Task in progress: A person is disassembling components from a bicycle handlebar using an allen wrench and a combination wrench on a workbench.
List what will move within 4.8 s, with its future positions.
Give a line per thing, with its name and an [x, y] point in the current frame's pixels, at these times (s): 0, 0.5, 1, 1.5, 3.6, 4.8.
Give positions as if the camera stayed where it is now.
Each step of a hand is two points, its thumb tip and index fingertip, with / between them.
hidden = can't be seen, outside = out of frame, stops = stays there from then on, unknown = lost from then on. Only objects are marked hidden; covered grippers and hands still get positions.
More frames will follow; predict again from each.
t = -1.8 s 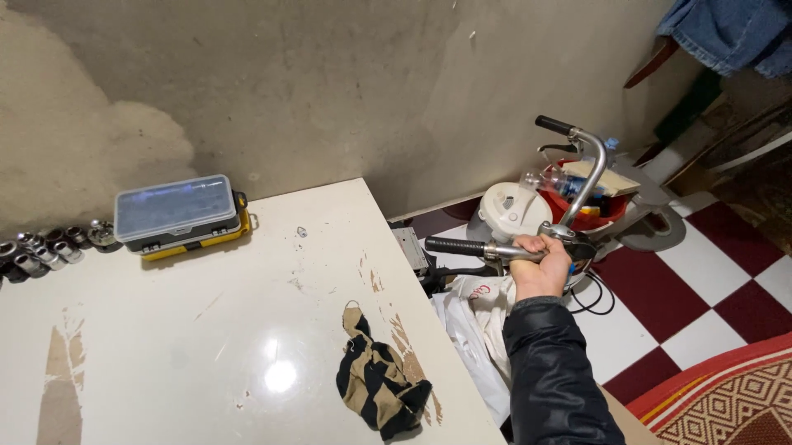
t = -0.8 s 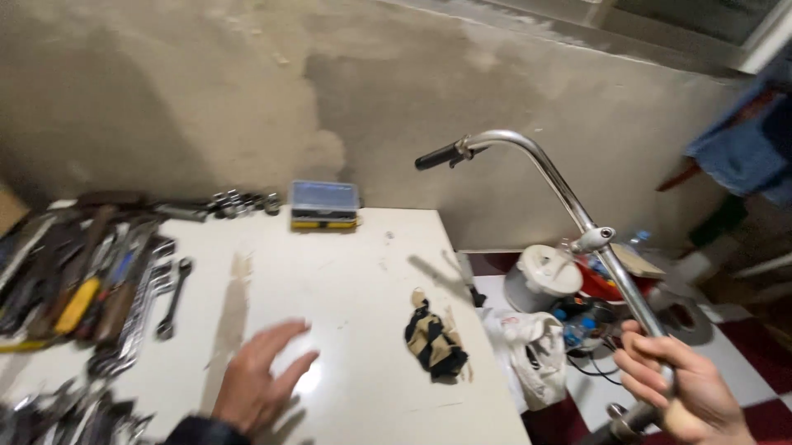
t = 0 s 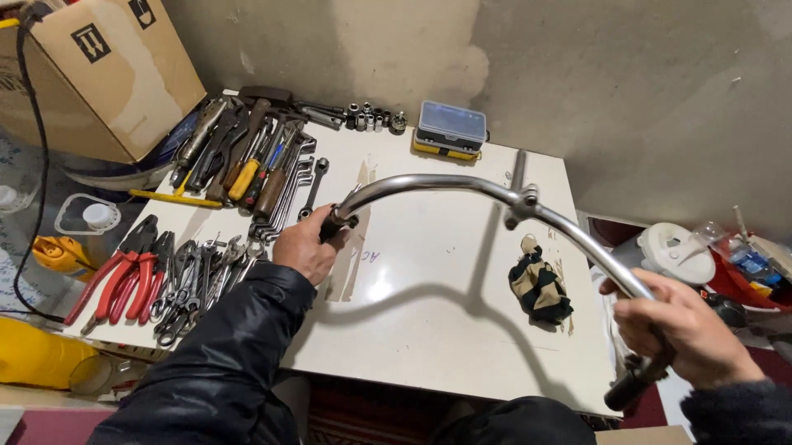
chrome bicycle handlebar with stem: [523, 203] [472, 215] [467, 213] stops
left hand: [348, 229]/[340, 216] [319, 275]/[315, 266] [330, 283]/[319, 240] [347, 275]/[333, 233] [319, 284]/[327, 232] [273, 296]/[261, 299]
right hand: [614, 311]/[603, 296] [562, 277]/[564, 275] [552, 268]/[551, 256] [573, 266]/[570, 262] [351, 388]/[340, 365] [385, 401]/[374, 365]

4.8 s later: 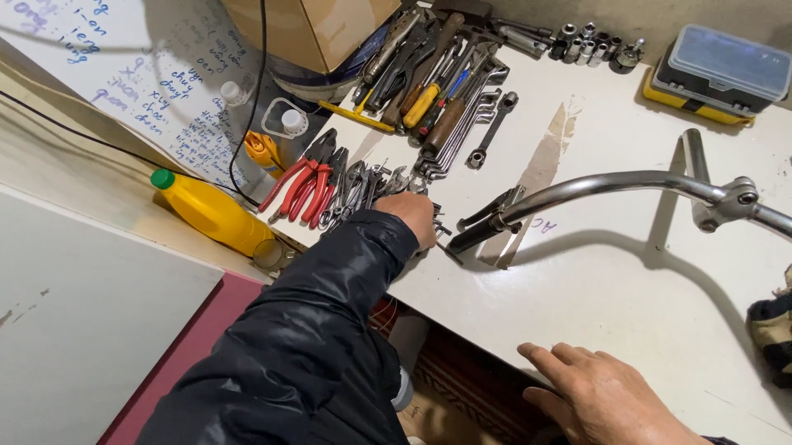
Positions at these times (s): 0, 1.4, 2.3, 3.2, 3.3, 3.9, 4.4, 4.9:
dark allen wrench: hidden hidden hidden hidden hidden hidden [454, 172] [630, 252]
left hand: [429, 236]/[416, 235] [428, 262]/[429, 264] [406, 226]/[399, 220] [407, 236]/[387, 233] [408, 239]/[387, 235] [395, 229]/[388, 229] [443, 207]/[431, 210] [593, 291]/[576, 283]
right hand: [527, 395]/[522, 349] [523, 399]/[517, 352] [521, 399]/[516, 352] [519, 397]/[514, 351] [519, 398]/[513, 352] [521, 398]/[515, 353] [518, 332]/[518, 306] [636, 252]/[614, 243]

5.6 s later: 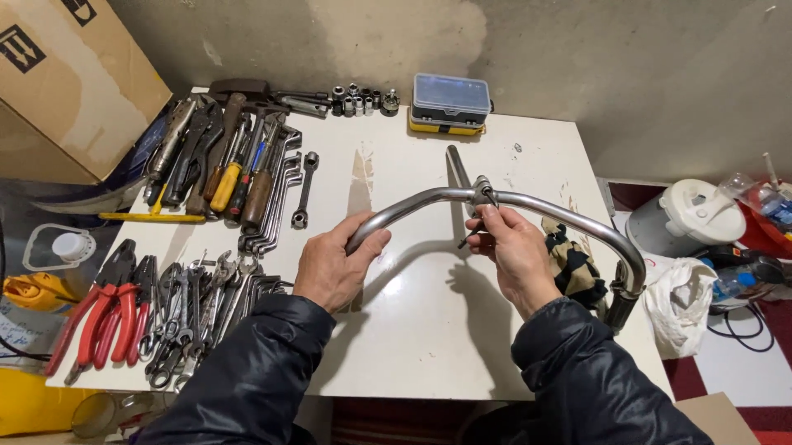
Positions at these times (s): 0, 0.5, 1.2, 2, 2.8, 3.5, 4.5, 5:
dark allen wrench: [478, 226] [484, 225] [487, 212] [499, 211] stops
left hand: [385, 234]/[376, 221] [385, 234]/[375, 221] [391, 240]/[383, 223] [412, 260]/[406, 236] [413, 264]/[410, 239] [413, 264]/[410, 241] [428, 235]/[421, 231] [423, 240]/[419, 225]
right hand: [486, 207]/[477, 209] [485, 207]/[480, 214] [483, 205]/[470, 220] [493, 205]/[489, 231] [488, 206]/[485, 233] [490, 207]/[492, 232] stops

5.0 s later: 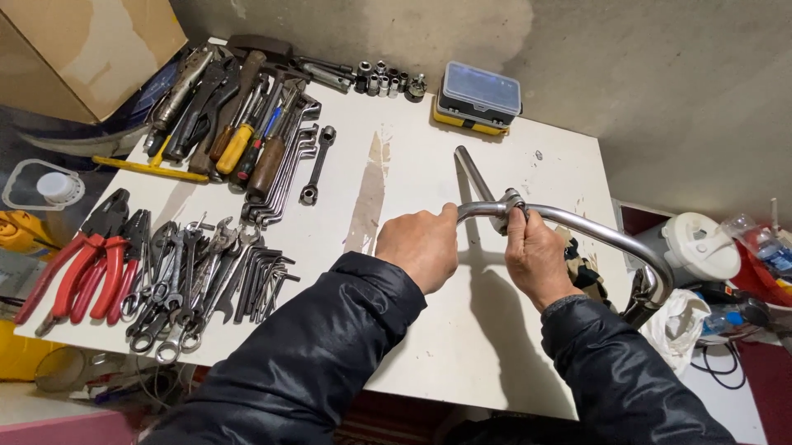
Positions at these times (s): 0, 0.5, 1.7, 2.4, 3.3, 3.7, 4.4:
chrome bicycle handlebar with stem: [509, 209] [506, 209] [506, 218] [470, 216] [435, 238] [431, 244] [438, 253]
dark allen wrench: [523, 216] [526, 214] [544, 217] [509, 220] [462, 252] [467, 252] [482, 252]
left hand: [447, 235]/[443, 220] [442, 240]/[445, 216] [451, 254]/[442, 240] [453, 194]/[465, 240] [440, 216]/[430, 250] [436, 222]/[434, 257] [444, 231]/[443, 264]
right hand: [514, 211]/[510, 232] [516, 219]/[534, 233] [551, 236]/[536, 231] [540, 209]/[515, 225] [474, 240]/[454, 245] [475, 246]/[459, 246] [473, 245]/[496, 236]

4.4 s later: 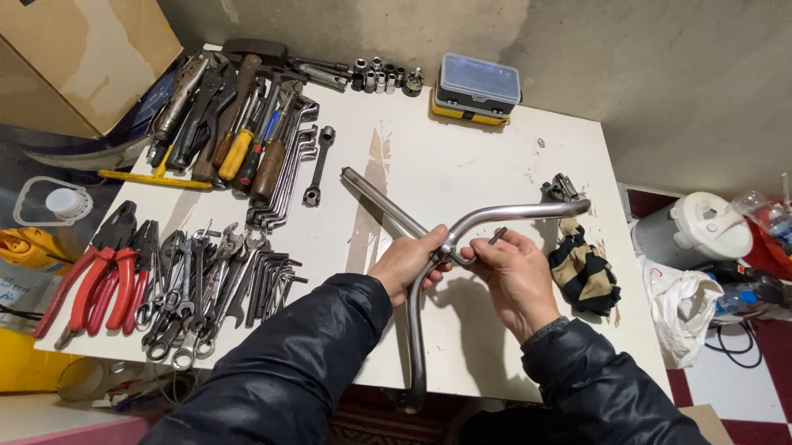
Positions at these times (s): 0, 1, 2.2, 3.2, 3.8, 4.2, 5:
dark allen wrench: [486, 247] [467, 263] [483, 254] [460, 279] [461, 281] [474, 273] [489, 249]
left hand: [448, 228]/[449, 261] [447, 228]/[446, 263] [452, 226]/[451, 261] [448, 223]/[449, 259] [434, 235]/[432, 246] [431, 234]/[442, 235] [433, 232]/[439, 235]
right hand: [477, 241]/[500, 230] [460, 256]/[466, 245] [478, 266]/[473, 250] [461, 293]/[445, 281] [456, 275]/[458, 271] [466, 276]/[463, 269] [485, 250]/[503, 239]

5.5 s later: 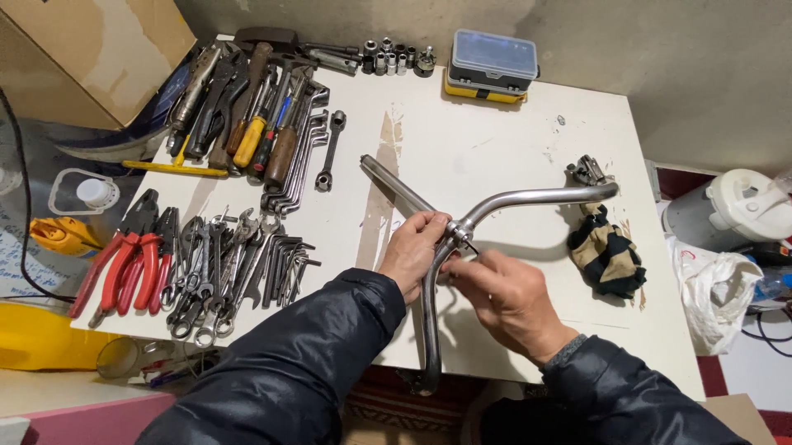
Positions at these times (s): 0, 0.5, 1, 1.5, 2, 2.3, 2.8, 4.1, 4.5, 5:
dark allen wrench: [469, 257] [475, 261] [490, 253] [499, 236] [471, 263] [472, 272] [495, 246] [452, 284] [471, 262] [467, 269]
right hand: [454, 275]/[446, 268] [465, 281]/[466, 272] [491, 264]/[486, 247] [517, 214]/[524, 192] [444, 293]/[436, 288] [450, 307]/[445, 296] [490, 262]/[483, 257] [444, 294]/[445, 272] [473, 277]/[463, 275] [464, 267]/[471, 261]

